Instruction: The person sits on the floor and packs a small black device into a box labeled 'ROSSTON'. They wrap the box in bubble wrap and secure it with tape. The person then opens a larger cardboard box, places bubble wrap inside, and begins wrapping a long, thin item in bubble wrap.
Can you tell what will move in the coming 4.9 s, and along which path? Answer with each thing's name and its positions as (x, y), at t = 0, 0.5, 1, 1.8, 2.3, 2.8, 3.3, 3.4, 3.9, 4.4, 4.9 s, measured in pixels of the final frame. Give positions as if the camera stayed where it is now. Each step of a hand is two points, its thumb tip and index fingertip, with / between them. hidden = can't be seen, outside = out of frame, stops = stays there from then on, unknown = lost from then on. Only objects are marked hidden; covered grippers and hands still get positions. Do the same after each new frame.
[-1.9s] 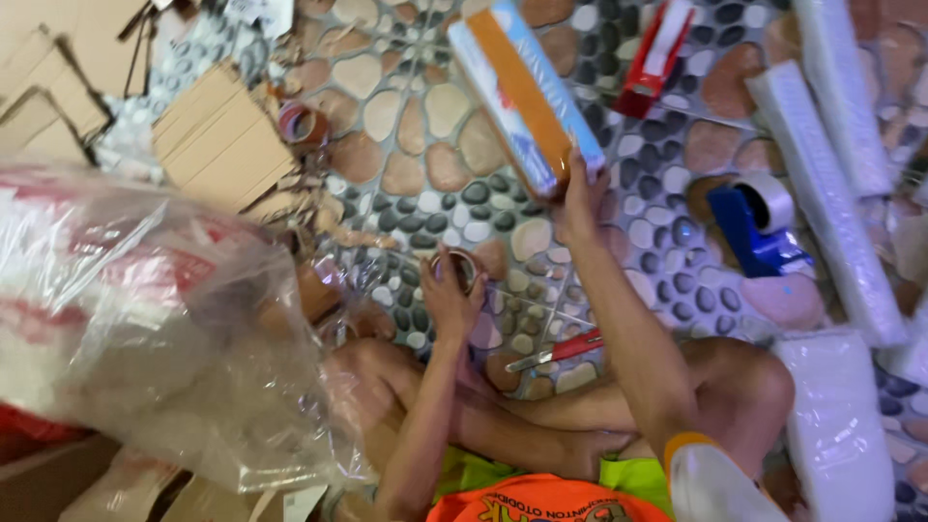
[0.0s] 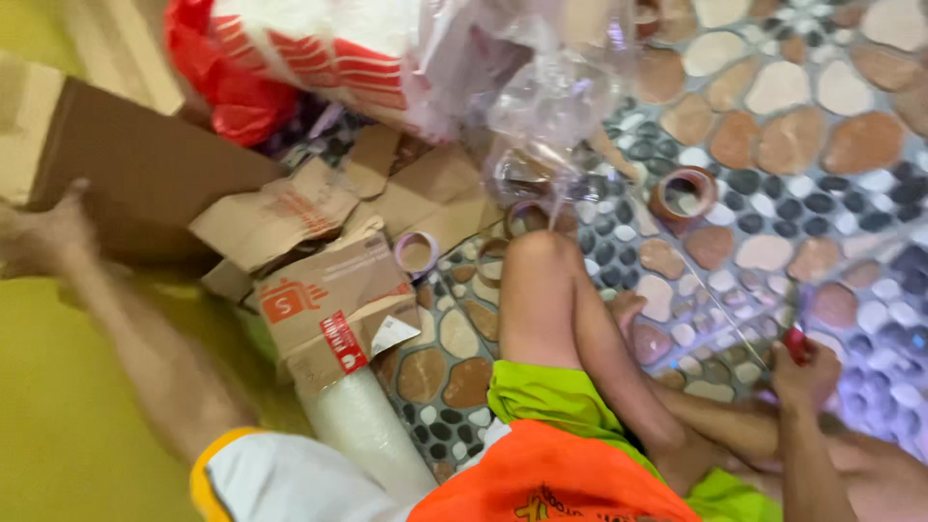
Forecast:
red-handled knife: (798, 339) (790, 321) (829, 355) stops
long taped cardboard box: (109, 160) (106, 166) (103, 173) (498, 22) (492, 149) (471, 255) (436, 221) (434, 232) (789, 274) outside (846, 132)
large clear plastic bag of WONDER packs: (413, 65) (413, 65) (415, 65) (562, 50) stops
right hand: (772, 335)/(798, 333) (772, 347)/(806, 334) (620, 273)/(627, 252) (520, 77)/(593, 33) (535, 240)/(600, 185) (625, 261)/(633, 231) (623, 258)/(618, 251) (637, 286)/(637, 275) outside outside (918, 279)/outside

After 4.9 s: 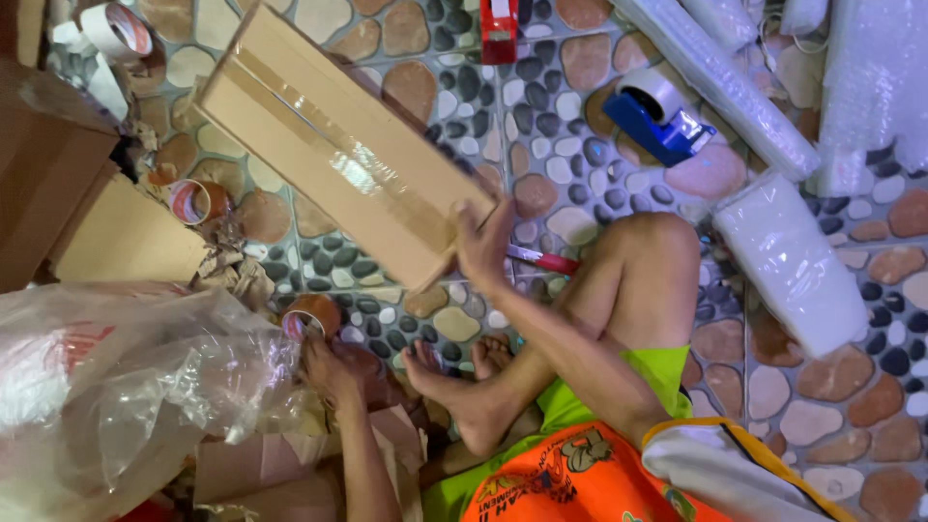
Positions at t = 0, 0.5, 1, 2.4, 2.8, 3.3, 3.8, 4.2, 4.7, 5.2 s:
red-handled knife: (542, 260) (519, 236) (490, 308) (476, 339) (482, 291) (504, 232) (431, 342) (496, 100) (460, 42) (463, 41)
long taped cardboard box: (348, 148) (348, 176) (348, 176) (347, 165) (347, 159) (354, 165) (380, 188) (394, 235) (379, 235) (374, 246)
crumpled cardboard piece: (297, 467) (316, 492) outside (205, 501) (205, 501) (205, 501) (205, 501) (205, 501) hidden hidden
left hand: (335, 345)/(312, 329) (442, 458)/(419, 431) (318, 496)/(274, 472) (415, 316)/(414, 315) (414, 317)/(409, 319) (359, 254)/(314, 241) (312, 246)/(306, 235) (361, 98)/(365, 70) (367, 80)/(365, 72) (364, 76)/(354, 76)
right hand: (461, 209)/(490, 191) (529, 258)/(520, 251) (461, 325)/(457, 266) (475, 361)/(463, 334) (483, 314)/(488, 308) (486, 264)/(502, 248) (410, 361)/(408, 342) (504, 120)/(501, 119) (465, 53)/(458, 50) (470, 53)/(462, 51)

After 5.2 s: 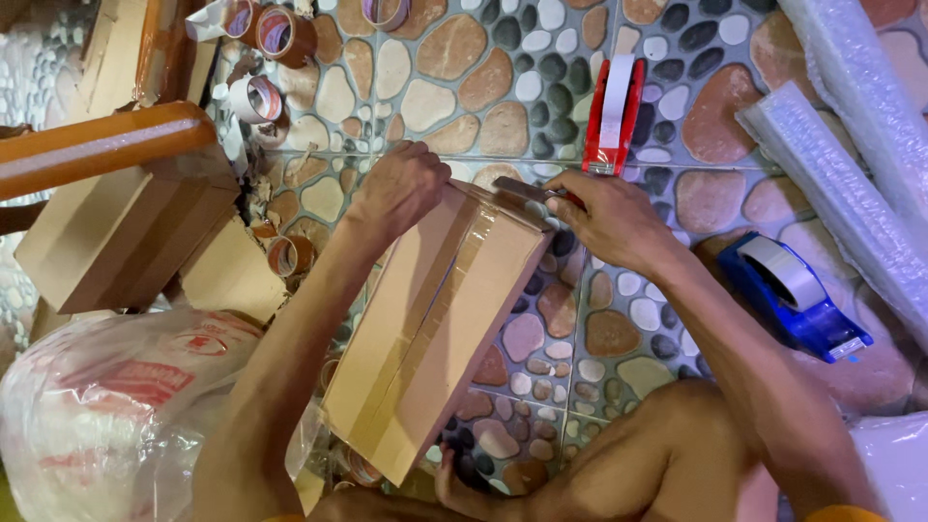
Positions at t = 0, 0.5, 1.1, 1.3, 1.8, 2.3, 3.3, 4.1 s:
red-handled knife: (551, 196) (529, 172) (506, 157) (504, 153) (545, 115) (583, 161) (445, 390) (385, 429)
long taped cardboard box: (435, 326) (435, 327) (432, 321) (436, 321) (441, 321) (425, 331) (431, 346) (413, 341)
left hand: (448, 192)/(438, 192) (445, 209)/(437, 196) (447, 208)/(439, 191) (447, 212)/(441, 192) (444, 210)/(442, 196) (451, 209)/(442, 195) (468, 237)/(450, 188) (462, 257)/(434, 190)
right hand: (555, 212)/(548, 202) (521, 183)/(521, 189) (497, 170)/(500, 175) (495, 170)/(480, 176) (483, 198)/(489, 201) (605, 174)/(599, 151) (458, 342)/(466, 327) (409, 361)/(413, 393)

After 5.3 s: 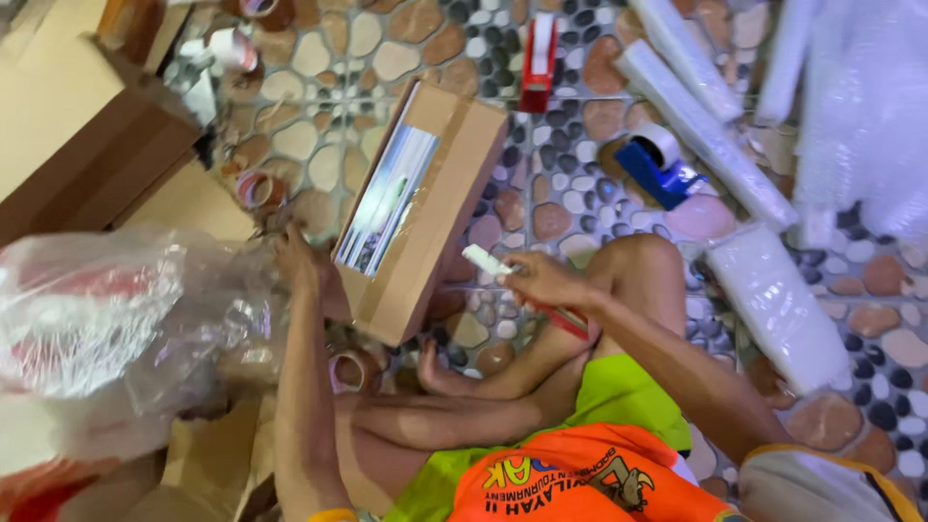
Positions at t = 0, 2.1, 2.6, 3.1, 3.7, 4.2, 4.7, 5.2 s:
red-handled knife: (525, 290) (585, 147) (753, 354) stops
long taped cardboard box: (413, 203) hidden hidden (350, 166) (337, 125) (346, 146) stops
bubble wrap sheets: (882, 116) (882, 116) (882, 116) outside (634, 52) (467, 244) (471, 250) (472, 253)
right hand: (507, 285)/(499, 283) (576, 162)/(584, 154) (759, 240)/(772, 240) (881, 112)/(895, 86) (639, 227)/(620, 193) (527, 312)/(497, 303) (526, 353)/(527, 313) (437, 198)/(433, 184)

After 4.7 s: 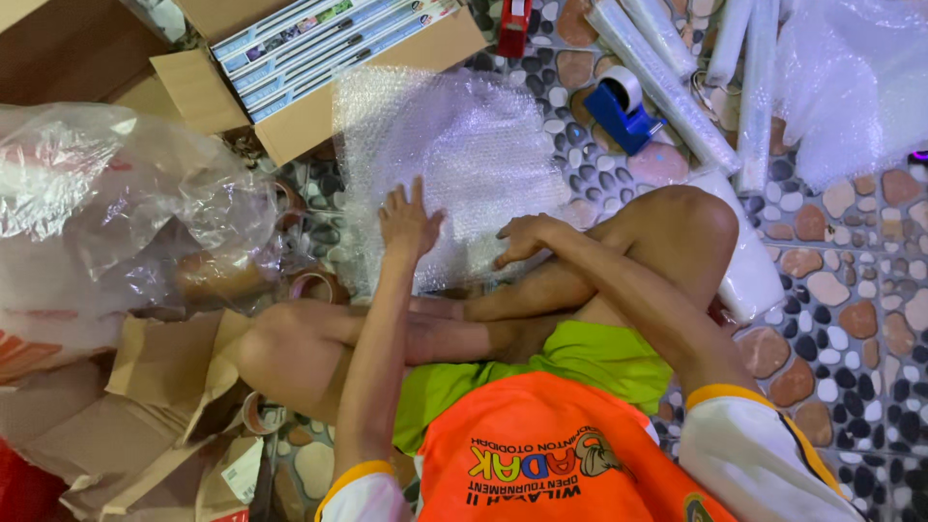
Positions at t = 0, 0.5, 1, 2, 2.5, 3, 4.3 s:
long thin blue and white product box: hidden hidden (310, 2) (485, 218) (476, 218) stops
left hand: (443, 226)/(414, 188) (469, 222)/(424, 188) (467, 188)/(423, 157) (484, 285)/(473, 249) (462, 269)/(455, 267) (469, 257)/(466, 251) (488, 235)/(475, 206)
right hand: (493, 276)/(496, 245) (419, 108)/(415, 95) (344, 19)/outside (500, 232)/(499, 211) (492, 231)/(492, 208) (490, 237)/(490, 199) (539, 206)/(545, 182)

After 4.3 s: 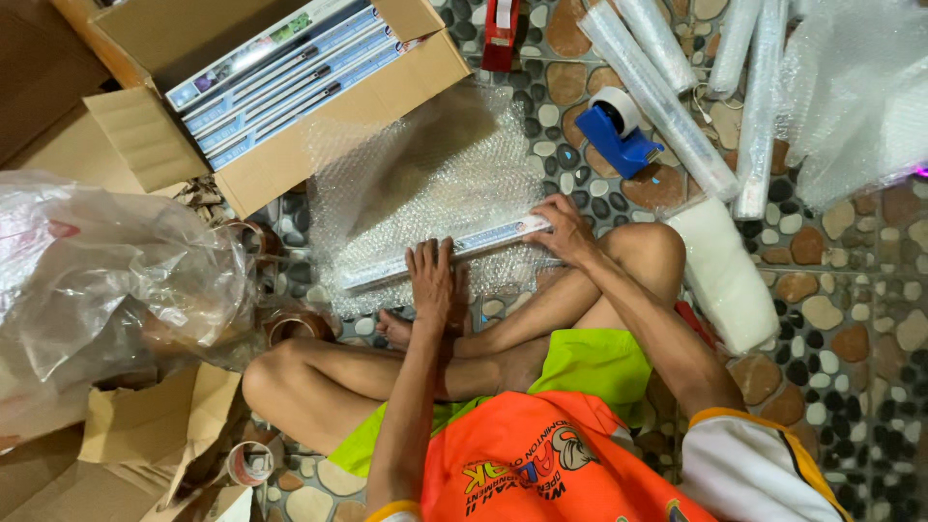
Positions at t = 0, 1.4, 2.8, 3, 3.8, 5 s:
long thin blue and white product box: (447, 249) (438, 262) (408, 248) (384, 288) (462, 289) (488, 290)
left hand: (466, 270)/(451, 241) (468, 256)/(438, 256) (416, 242)/(414, 235) (392, 296)/(392, 253) (476, 329)/(467, 317) (508, 326)/(502, 302)
right hand: (519, 243)/(525, 214) (502, 260)/(505, 227) (480, 278)/(470, 241) (518, 267)/(514, 240) (615, 172)/(634, 150) (554, 208)/(557, 205)

